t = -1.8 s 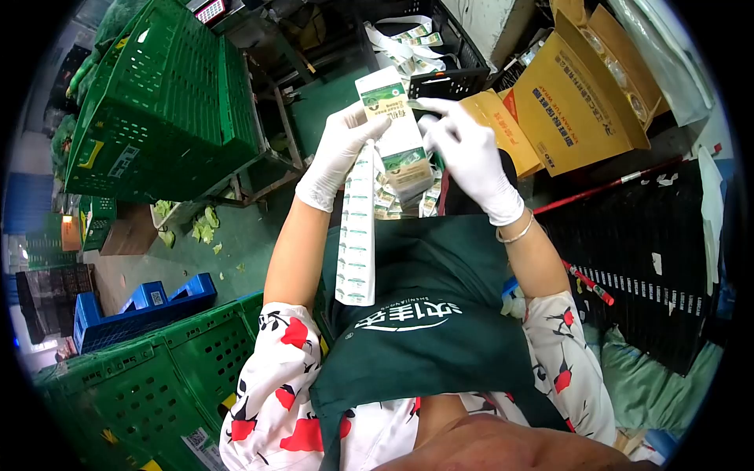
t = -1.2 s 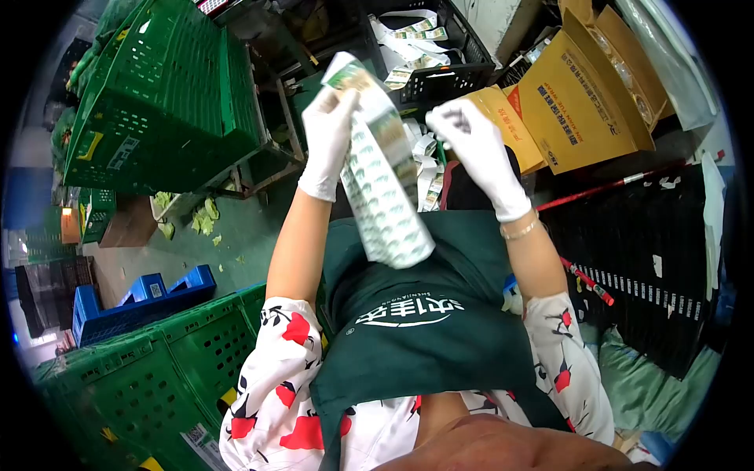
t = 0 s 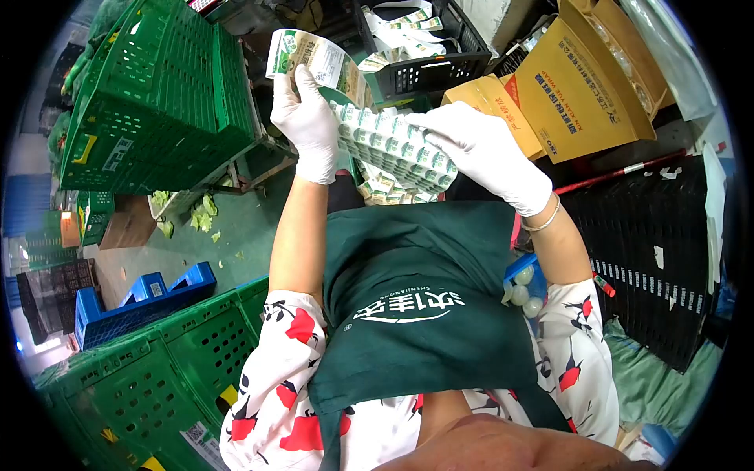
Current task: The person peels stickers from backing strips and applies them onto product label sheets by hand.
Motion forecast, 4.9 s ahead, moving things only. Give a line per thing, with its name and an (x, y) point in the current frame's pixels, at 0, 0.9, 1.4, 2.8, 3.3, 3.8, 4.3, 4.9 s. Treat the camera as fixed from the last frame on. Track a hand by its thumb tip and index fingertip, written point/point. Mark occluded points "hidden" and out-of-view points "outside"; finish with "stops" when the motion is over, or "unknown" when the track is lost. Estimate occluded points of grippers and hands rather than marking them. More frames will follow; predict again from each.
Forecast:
long strip of green and white product labels: (325, 64) (409, 142) (414, 115) (411, 121) (396, 124) (402, 116) (356, 79) (356, 82)
white sheets of small green stickers: (391, 146) (330, 237) (374, 228) (377, 229) (361, 223) (368, 224) (395, 177) (382, 186)
left hand: (302, 68)/(299, 56) (402, 130)/(411, 122) (408, 122)/(412, 99) (411, 123)/(416, 110) (387, 101)/(392, 92) (395, 110)/(401, 98) (339, 76)/(340, 65) (346, 83)/(350, 78)
right hand: (437, 141)/(416, 117) (417, 123)/(437, 141) (430, 94)/(432, 98) (430, 106)/(433, 89) (425, 138)/(426, 134) (421, 91)/(445, 65) (402, 171)/(400, 143) (416, 155)/(406, 139)

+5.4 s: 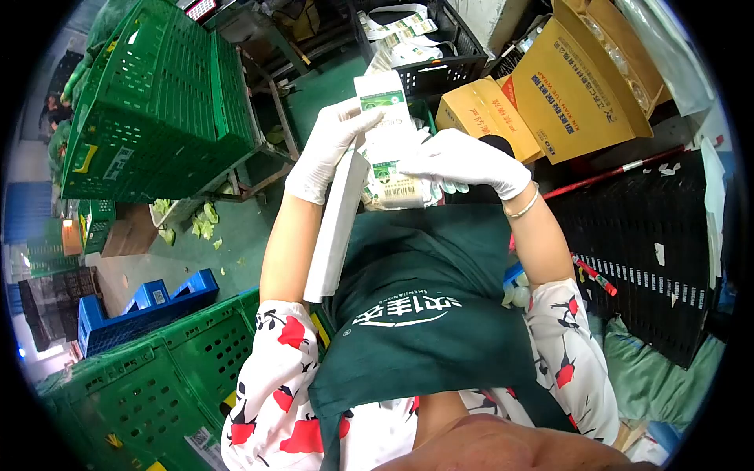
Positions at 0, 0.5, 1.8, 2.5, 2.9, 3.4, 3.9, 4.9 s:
long strip of green and white product labels: (389, 137) (406, 129) (409, 128) (408, 134) (391, 88) (369, 82) (387, 124) (397, 134)
white sheets of small green stickers: (337, 224) (360, 234) (358, 233) (361, 236) (395, 213) (378, 208) (352, 210) (341, 215)
left hand: (379, 111)/(389, 106) (400, 126)/(404, 112) (396, 125)/(405, 111) (406, 132)/(411, 116) (385, 94)/(385, 82) (364, 92)/(366, 97) (366, 95)/(382, 90) (373, 97)/(391, 93)
right hand: (405, 157)/(407, 163) (412, 109)/(426, 105) (413, 102)/(431, 82) (415, 105)/(414, 82) (378, 167)/(386, 149) (388, 126)/(390, 120) (404, 113)/(413, 52) (410, 120)/(411, 72)

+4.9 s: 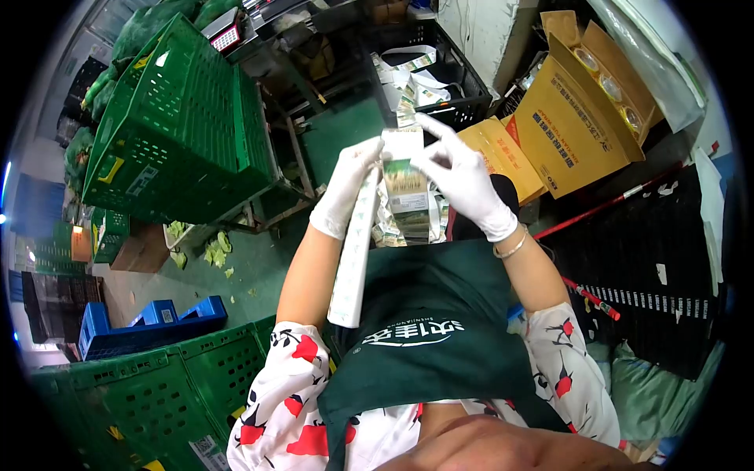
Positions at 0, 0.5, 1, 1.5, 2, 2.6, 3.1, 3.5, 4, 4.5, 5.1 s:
long strip of green and white product labels: (405, 177) (408, 165) (323, 123) (327, 119) (332, 109) (388, 146) (400, 171) (413, 166) (411, 166) (401, 172) (400, 181)
white sheets of small green stickers: (355, 247) (371, 256) (382, 191) (398, 192) (397, 192) (335, 252) (355, 256) (372, 262) (377, 261) (368, 259) (352, 260)
left hand: (385, 143)/(401, 139) (408, 166)/(412, 152) (317, 126)/(316, 116) (318, 123)/(316, 112) (325, 118)/(322, 107) (378, 146)/(388, 129) (392, 151)/(399, 141) (406, 167)/(413, 156) (407, 168)/(412, 158) (392, 155)/(398, 148) (391, 161)/(399, 157)
right hand: (416, 164)/(418, 121) (409, 144)/(429, 145) (421, 209)/(425, 195) (442, 177)/(444, 181) (432, 182)/(416, 161) (460, 139)/(459, 165) (433, 159)/(435, 174) (420, 146)/(436, 145) (429, 151)/(432, 146) (424, 184)/(426, 180) (414, 191)/(417, 191)

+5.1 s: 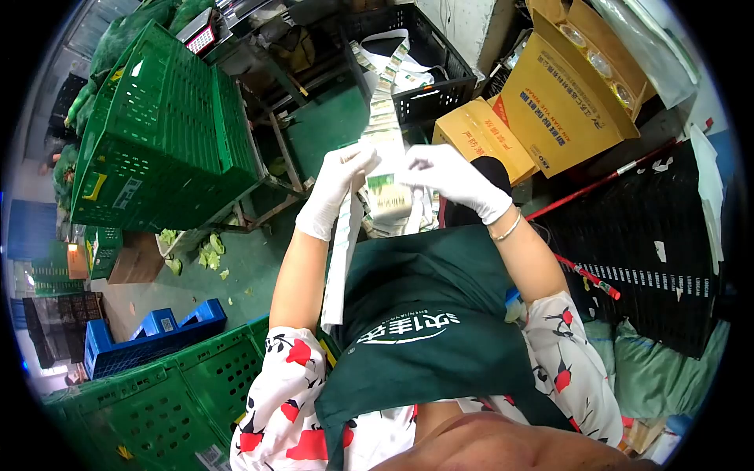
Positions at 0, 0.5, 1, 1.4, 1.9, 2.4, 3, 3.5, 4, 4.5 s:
long strip of green and white product labels: (384, 171) (396, 164) (383, 151) (344, 121) (333, 107) (379, 153) (377, 151) (387, 159) (395, 155) (389, 152)
white sheets of small green stickers: (341, 257) (364, 263) (354, 255) (391, 212) (381, 224) (335, 256) (353, 259) (352, 265) (363, 263) (358, 259)
left hand: (373, 150)/(382, 145) (395, 166)/(401, 156) (378, 150)/(386, 141) (337, 122)/(340, 114) (339, 127)/(338, 133) (379, 153)/(385, 131) (377, 154)/(382, 147) (386, 157)/(390, 150) (386, 157)/(391, 142) (384, 152)/(389, 139)
right hand: (399, 180)/(402, 180) (402, 142)/(393, 121) (428, 122)/(435, 103) (390, 202)/(389, 179) (387, 185)/(372, 171) (424, 139)/(428, 165) (436, 134)/(438, 153) (395, 141)/(412, 142) (399, 138)/(407, 124) (418, 144)/(421, 126)

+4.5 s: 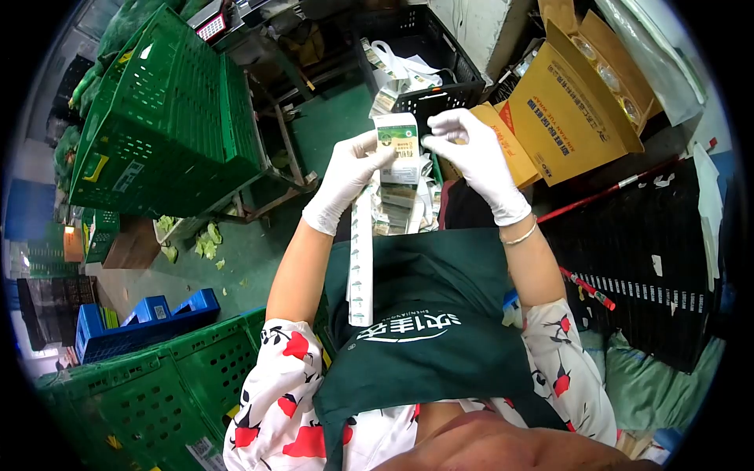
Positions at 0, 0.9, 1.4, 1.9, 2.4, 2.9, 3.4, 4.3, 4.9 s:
long strip of green and white product labels: (399, 150) (407, 160) (384, 119) (384, 128) (395, 159) (403, 156) (407, 154) (326, 110) (325, 109)
white sheets of small green stickers: (362, 254) (367, 264) (393, 222) (388, 229) (347, 241) (362, 254) (366, 253) (394, 194) (395, 177)
left hand: (394, 149)/(400, 136) (406, 160)/(412, 151) (377, 124)/(382, 117) (376, 129)/(379, 121) (384, 140)/(392, 133) (402, 158)/(407, 149) (405, 157)/(411, 147) (316, 116)/(315, 105) (307, 110)/(307, 102)
right hand: (430, 143)/(433, 126) (410, 140)/(409, 119) (388, 184)/(390, 164) (425, 129)/(434, 119) (428, 150)/(433, 111) (411, 144)/(429, 101) (412, 139)/(419, 140) (434, 178)/(439, 159) (444, 167)/(450, 136)

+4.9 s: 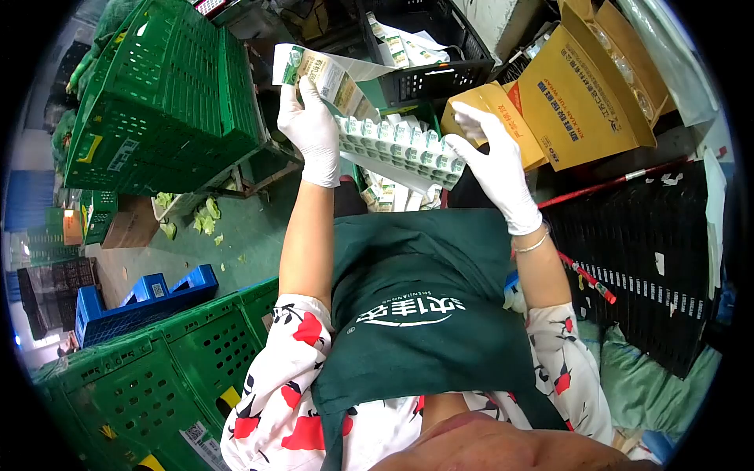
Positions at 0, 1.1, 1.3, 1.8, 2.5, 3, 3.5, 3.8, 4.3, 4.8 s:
long strip of green and white product labels: (325, 78) (397, 132) (401, 118) (397, 132) (400, 134) (410, 122) (408, 122) (405, 123) (365, 84) (366, 82)
white sheets of small green stickers: (398, 151) (342, 223) (372, 228) (361, 228) (366, 232) (373, 239) (374, 234) (371, 237) (408, 193) (401, 192)
left hand: (306, 79)/(306, 71) (392, 105)/(399, 101) (403, 117)/(406, 108) (395, 112)/(401, 106) (392, 114)/(398, 109) (410, 133)/(414, 120) (406, 126)/(412, 116) (405, 130)/(410, 118) (358, 92)/(358, 81) (360, 90)/(357, 82)
right hand: (452, 142)/(459, 110) (412, 157)/(420, 163) (446, 109)/(439, 117) (414, 149)/(420, 152) (418, 148)/(421, 141) (422, 108)/(437, 90) (436, 119)/(434, 95) (427, 107)/(448, 78) (411, 180)/(407, 155) (408, 172)/(392, 153)

